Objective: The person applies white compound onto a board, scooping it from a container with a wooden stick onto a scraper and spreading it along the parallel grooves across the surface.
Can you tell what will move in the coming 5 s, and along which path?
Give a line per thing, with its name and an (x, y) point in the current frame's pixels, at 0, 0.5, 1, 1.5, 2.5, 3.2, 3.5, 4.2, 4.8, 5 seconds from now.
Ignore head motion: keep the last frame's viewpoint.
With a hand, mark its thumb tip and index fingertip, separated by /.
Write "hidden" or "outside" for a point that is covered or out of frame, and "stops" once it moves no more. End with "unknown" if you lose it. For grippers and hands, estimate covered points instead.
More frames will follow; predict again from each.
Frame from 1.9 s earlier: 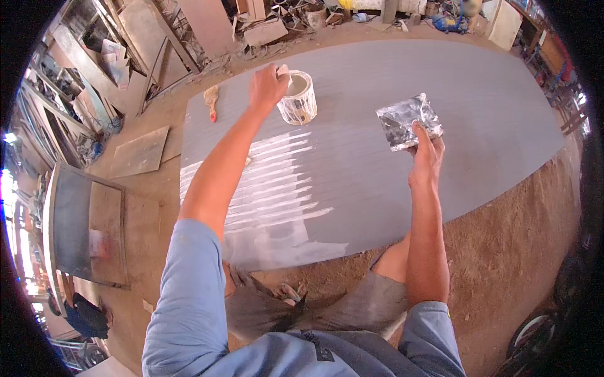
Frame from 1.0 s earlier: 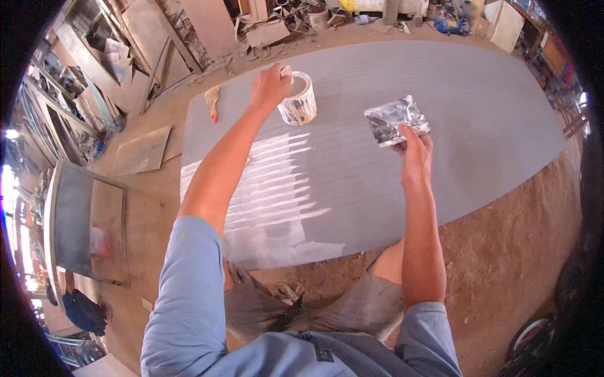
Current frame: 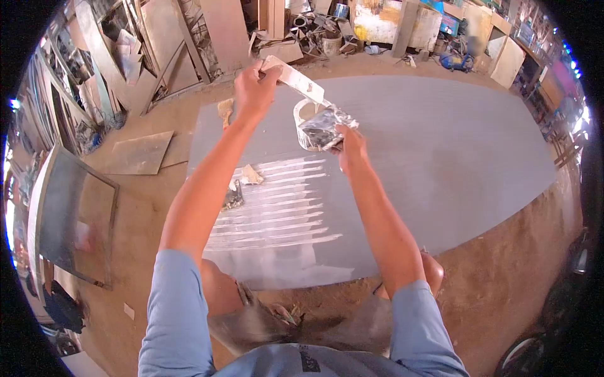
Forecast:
wooden stick: (296, 80) (300, 86) (309, 95) (308, 100) (291, 62) (321, 92) (317, 95) (304, 106) stops
wide metal scraper: (327, 127) (320, 120) (321, 123) (345, 121) (316, 119) (324, 126) (326, 127) (320, 171) (320, 173) (316, 168)
left hand: (279, 70)/(272, 73) (288, 81)/(284, 80) (306, 98)/(300, 85) (310, 101)/(304, 95) (275, 46)/(272, 46) (320, 96)/(315, 78) (317, 100)/(316, 86) (300, 204)/(300, 167) (314, 303)/(328, 289) (319, 308)/(332, 297)
right hand: (339, 124)/(336, 123) (329, 118)/(327, 116) (327, 122)/(325, 119) (355, 123)/(352, 121) (325, 119)/(322, 117) (326, 126)/(323, 125) (331, 131)/(329, 125) (333, 177)/(322, 162) (329, 183)/(317, 170) (322, 177)/(312, 164)

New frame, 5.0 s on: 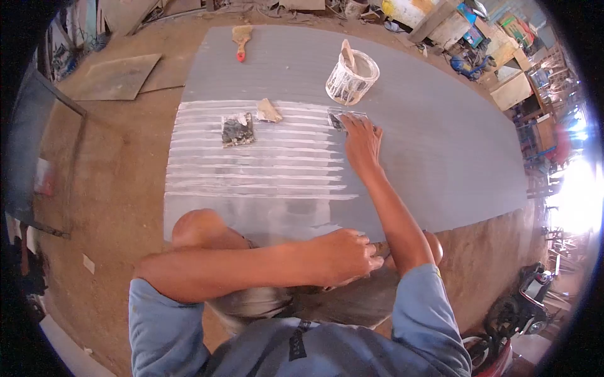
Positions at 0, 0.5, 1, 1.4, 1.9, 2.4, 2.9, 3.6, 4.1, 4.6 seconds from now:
wide metal scraper: (347, 122) (344, 145) (343, 181) (345, 214) (333, 227) (329, 231) (358, 149) (361, 144) (366, 211) (398, 198)
left hand: (353, 274)/(368, 263) (344, 276)/(355, 268) (337, 290)/(347, 283) (332, 299)/(335, 295) (326, 315)/(328, 310) (324, 319)/(323, 316) (323, 301)/(328, 296) (330, 289)/(342, 280) (326, 292)/(339, 286) (338, 294)/(350, 287)
right hand: (352, 133)/(344, 117) (352, 158)/(339, 144) (351, 196)/(340, 177) (349, 227)/(341, 211) (340, 247)/(330, 226) (341, 248)/(324, 227) (369, 166)/(359, 146) (374, 157)/(362, 141) (376, 226)/(363, 209) (406, 215)/(395, 197)

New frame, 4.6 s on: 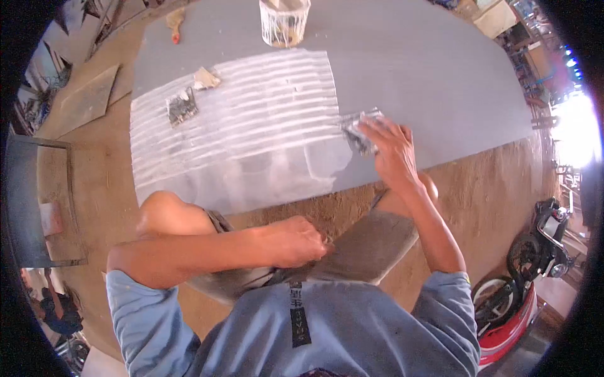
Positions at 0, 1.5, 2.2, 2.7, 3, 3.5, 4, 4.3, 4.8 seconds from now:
wide metal scraper: (362, 131) (342, 112) (358, 164) (368, 148) (340, 192) (380, 178) (397, 164) (321, 189) (341, 153)
left hand: (310, 254)/(325, 244) (308, 237)/(322, 230) (311, 255)/(319, 248) (306, 273)/(314, 267) (301, 278)/(317, 270) (300, 271)/(310, 265) (289, 290)/(309, 277) (279, 294)/(301, 280) (288, 285)/(295, 276)
right hand: (378, 150)/(359, 129) (361, 126)/(339, 107) (372, 185)/(357, 163) (382, 164)/(372, 143) (354, 208)/(338, 185) (379, 195)/(377, 171) (402, 182)/(402, 160) (327, 211)/(326, 188) (355, 169)/(345, 151)

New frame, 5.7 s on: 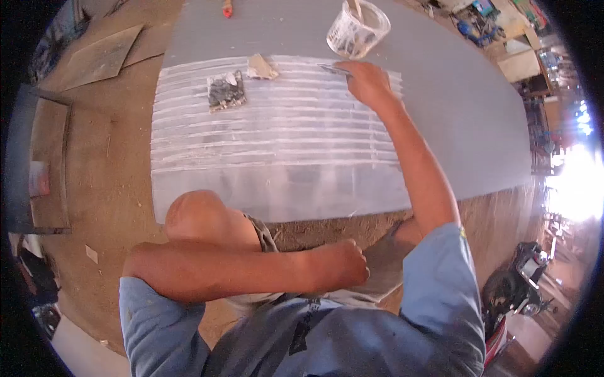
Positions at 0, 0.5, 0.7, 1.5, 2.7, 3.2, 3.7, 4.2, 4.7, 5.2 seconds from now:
wide metal scraper: (338, 71) (343, 85) (344, 93) (350, 136) (377, 80) (375, 80) (381, 108) (387, 143) (387, 159) (387, 172)
left hand: (345, 277)/(350, 271) (348, 261)/(347, 255) (345, 264)/(345, 260) (342, 263)/(345, 257) (350, 259)/(353, 250) (349, 258)/(352, 250) (345, 259)/(350, 251) (347, 261)/(350, 251) (344, 259)/(350, 249) (342, 259)/(349, 248)
right hand: (354, 78)/(337, 68) (357, 93)/(341, 81) (361, 102)/(344, 89) (370, 148)/(352, 131) (391, 88)/(377, 72) (388, 87)/(374, 75) (399, 120)/(382, 104) (405, 150)/(389, 135) (406, 171)/(390, 152) (400, 183)/(388, 163)

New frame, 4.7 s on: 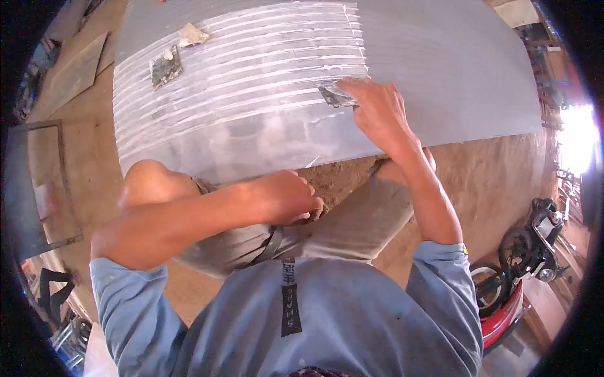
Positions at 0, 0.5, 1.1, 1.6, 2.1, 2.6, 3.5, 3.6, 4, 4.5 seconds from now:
wide metal scraper: (340, 93) (343, 108) (396, 77) (366, 26) (364, 12) (366, 32) (380, 97) (382, 106) (397, 90) (353, 11)
left hand: (304, 218)/(312, 206) (301, 218)/(312, 205) (308, 221)/(314, 210) (311, 220)/(316, 207) (312, 218)/(313, 206) (309, 217)/(315, 205) (307, 219)/(319, 209) (306, 217)/(317, 208) (316, 225)/(328, 214) (314, 225)/(321, 213)
right hand: (368, 105)/(343, 85) (363, 120)/(343, 98) (402, 96)/(387, 74) (390, 35)/(368, 15) (389, 24)/(366, 14) (391, 44)/(366, 29) (397, 115)/(380, 88) (398, 122)/(382, 96) (420, 106)/(398, 78) (370, 19)/(352, 9)

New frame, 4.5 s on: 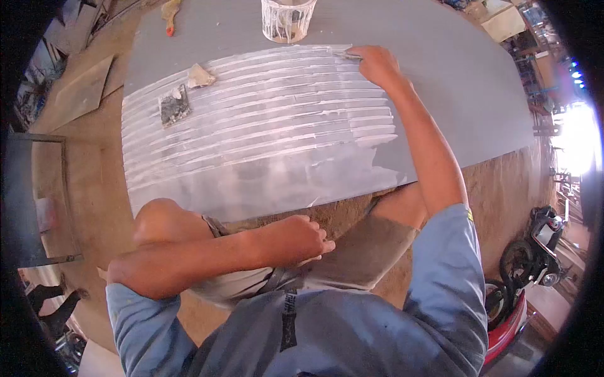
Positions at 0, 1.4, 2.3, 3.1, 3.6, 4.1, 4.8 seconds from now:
wide metal scraper: (349, 55) (366, 146) (374, 64) (385, 147) (395, 157) (406, 162) (303, 173)
left hand: (316, 259)/(322, 248) (312, 256)/(320, 245) (318, 241)/(323, 231) (313, 254)/(326, 244) (309, 255)/(324, 248) (301, 288)/(312, 282) (301, 301)/(315, 295)
right hand: (364, 62)/(348, 52) (393, 155)/(369, 138) (391, 72)/(375, 57) (405, 159)/(385, 135) (404, 170)/(398, 149) (412, 167)/(411, 153) (322, 190)/(316, 170)

